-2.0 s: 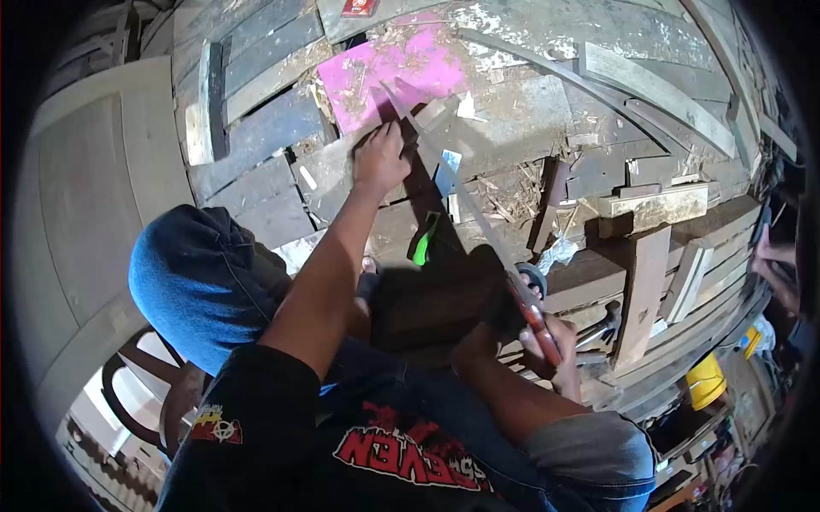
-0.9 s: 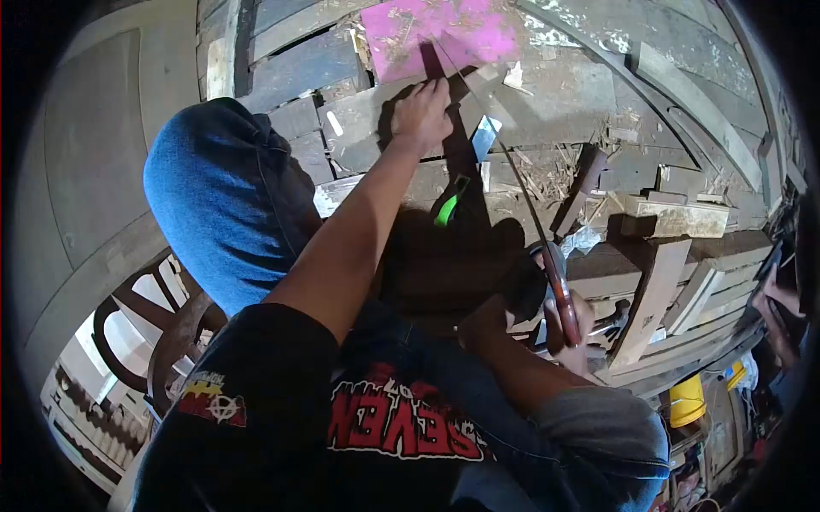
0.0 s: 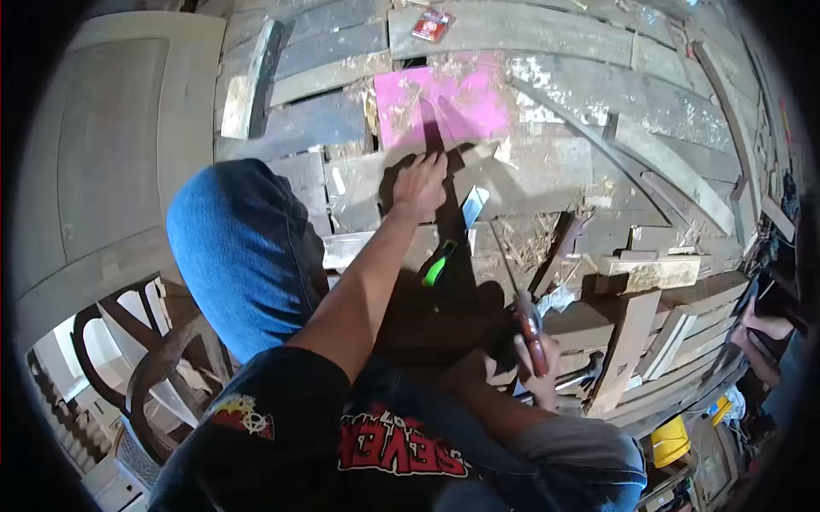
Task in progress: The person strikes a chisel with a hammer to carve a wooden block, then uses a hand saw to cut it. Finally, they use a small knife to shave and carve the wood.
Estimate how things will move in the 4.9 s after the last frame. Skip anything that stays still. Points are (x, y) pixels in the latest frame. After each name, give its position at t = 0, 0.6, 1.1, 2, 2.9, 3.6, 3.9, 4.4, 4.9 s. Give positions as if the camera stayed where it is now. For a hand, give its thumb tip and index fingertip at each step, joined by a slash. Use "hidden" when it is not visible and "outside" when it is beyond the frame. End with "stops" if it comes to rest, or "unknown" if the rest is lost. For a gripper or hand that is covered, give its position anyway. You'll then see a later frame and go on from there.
hand saw with red-brown handle: (504, 256) (499, 248) (497, 172) (103, 77) hidden (497, 139) (503, 144) (515, 100) (275, 59)
small notched wooden block: (451, 159) (447, 154) (461, 147) (208, 72) (249, 113) (317, 148) (283, 114) (315, 126) (322, 103)
left hand: (438, 185)/(439, 158) (435, 186)/(434, 154) (464, 162)/(448, 135) (205, 100)/(203, 83) (251, 121)/(249, 116) (319, 152)/(315, 154) (283, 126)/(273, 123) (306, 147)/(296, 125) (315, 137)/(309, 118)
right hand: (518, 336)/(518, 333) (507, 327)/(511, 333) (589, 333)/(610, 275) unknown

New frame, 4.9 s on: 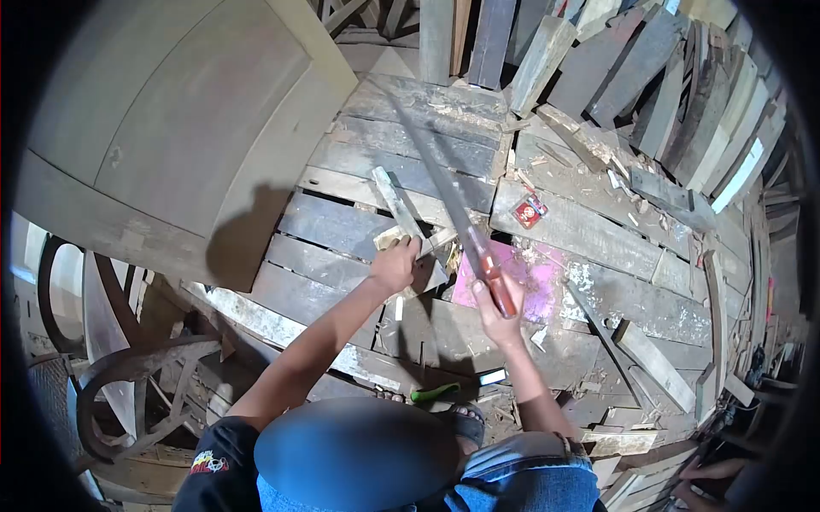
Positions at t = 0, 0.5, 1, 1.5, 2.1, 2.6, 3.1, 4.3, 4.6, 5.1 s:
hand saw with red-brown handle: (451, 205) (431, 236) (439, 260) (442, 270) (446, 272) (442, 263) (441, 263) (431, 236) (434, 238) (465, 258)
small notched wooden block: (430, 242) (427, 243) (434, 249) (437, 252) (439, 255) (441, 256) (442, 251) (443, 245) (452, 245) (443, 249)
left hand: (409, 267)/(413, 249) (404, 268)/(406, 246) (410, 266)/(415, 248) (411, 268)/(417, 249) (417, 268)/(421, 250) (421, 268)/(421, 250) (425, 271)/(421, 250) (429, 269)/(424, 250) stops
right hand: (475, 284)/(480, 291) (450, 314)/(456, 318) (453, 336)/(460, 344) (443, 328)/(448, 336) (444, 314)/(447, 323) (438, 303)/(440, 310) (435, 301)/(439, 300) (436, 290)/(446, 291) (438, 289)/(445, 295) (481, 331)/(487, 332)

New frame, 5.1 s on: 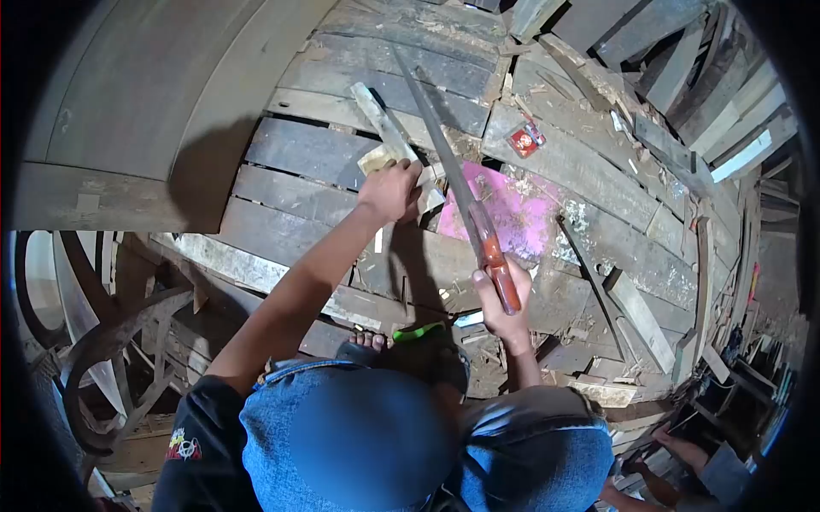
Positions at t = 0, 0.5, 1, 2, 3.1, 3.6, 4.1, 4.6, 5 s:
hand saw with red-brown handle: (459, 186) (462, 226) (464, 232) (460, 221) (453, 217) (453, 199) (460, 238) (469, 232) (466, 224)
right hand: (476, 273)/(483, 273) (476, 314)/(484, 318) (483, 326)/(488, 327) (476, 308)/(481, 310) (455, 292)/(462, 290) (458, 264)/(464, 264) (463, 307)/(470, 312) (482, 311)/(486, 311) (476, 297)/(484, 304)

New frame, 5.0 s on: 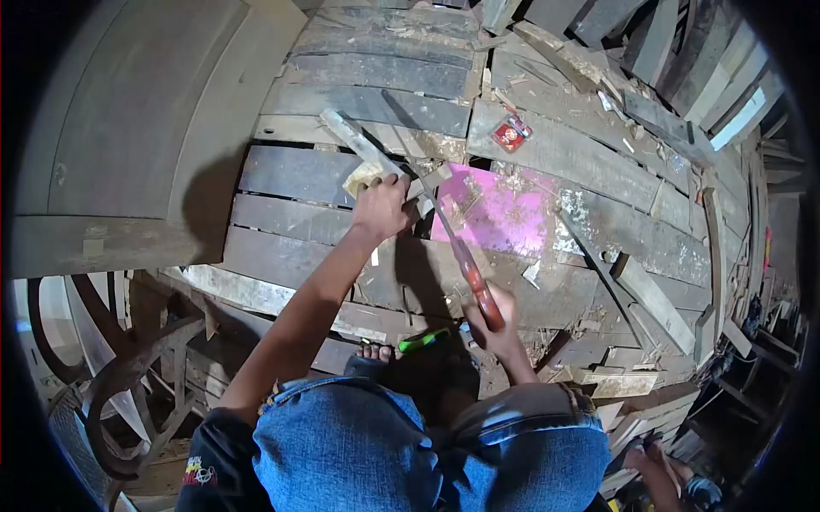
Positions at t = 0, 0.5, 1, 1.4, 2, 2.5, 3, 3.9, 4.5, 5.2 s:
hand saw with red-brown handle: (448, 230) (454, 240) (468, 261) (456, 248) (457, 257) (466, 256) (465, 249) (482, 276) (450, 219) (454, 166)
right hand: (466, 303)/(476, 309) (480, 328)/(482, 327) (493, 344)/(495, 341) (470, 314)/(474, 309) (481, 362)/(492, 366) (492, 346)/(494, 341) (484, 322)/(492, 324) (507, 338)/(512, 339) (463, 285)/(474, 290) (515, 213)/(518, 217)

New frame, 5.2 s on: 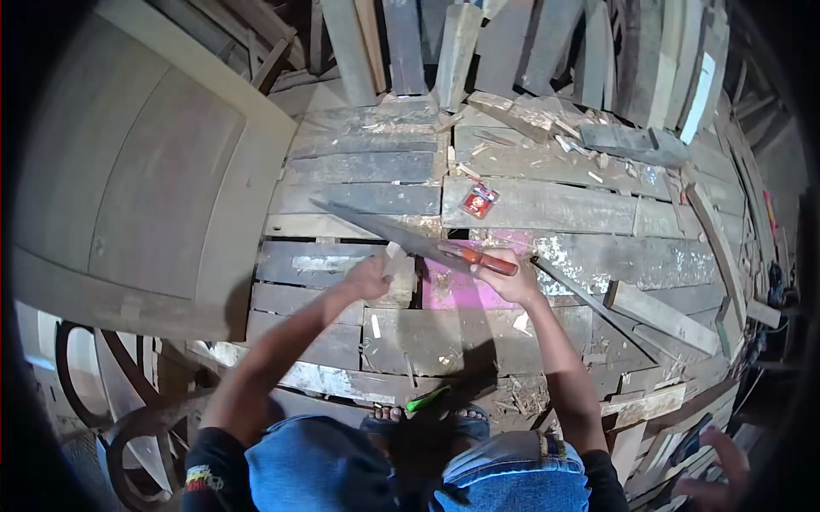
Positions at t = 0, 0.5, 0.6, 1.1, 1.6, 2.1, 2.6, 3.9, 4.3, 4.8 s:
hand saw with red-brown handle: (416, 241) (489, 240) (497, 249) (487, 284) (495, 278) (500, 286) (499, 284) (504, 303) (516, 326) (513, 306)
small notched wooden block: (393, 260) (452, 206) (456, 223) (469, 250) (471, 247) (474, 249) (475, 248) (465, 244) (481, 252) (479, 256)
left hand: (388, 280)/(379, 260) (433, 233)/(428, 210) (443, 252)/(440, 229) (451, 269)/(449, 245) (458, 268)/(453, 244) (459, 269)/(453, 248) (456, 272)/(453, 247) (455, 264)/(447, 253) (458, 274)/(457, 253) (461, 268)/(460, 255)
right hand: (474, 269)/(479, 272) (510, 279)/(515, 281) (516, 293)/(522, 298) (489, 332)/(496, 337) (508, 335)/(514, 339) (505, 332)/(510, 335) (511, 338)/(516, 341) (521, 372)/(521, 370) (537, 400)/(546, 404) (529, 365)/(535, 370)

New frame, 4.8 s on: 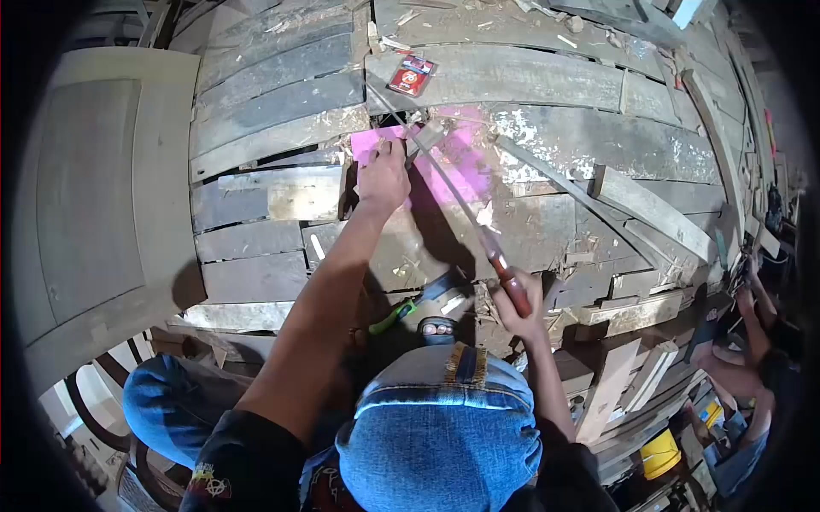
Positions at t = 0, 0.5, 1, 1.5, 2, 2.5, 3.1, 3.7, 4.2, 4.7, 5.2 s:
hand saw with red-brown handle: (464, 207) (480, 228) (458, 210) (457, 206) (478, 232) (473, 232) (442, 200) (469, 235) (473, 234) (453, 210) (449, 210)
right hand: (491, 284)/(501, 291) (511, 314)/(521, 315) (483, 271)/(488, 275) (492, 291)/(501, 298) (517, 331)/(527, 341) (506, 327)/(514, 333) (455, 265)/(467, 273) (499, 331)/(505, 334) (505, 329)/(505, 327) (476, 283)/(484, 284) (475, 286)/(483, 289)

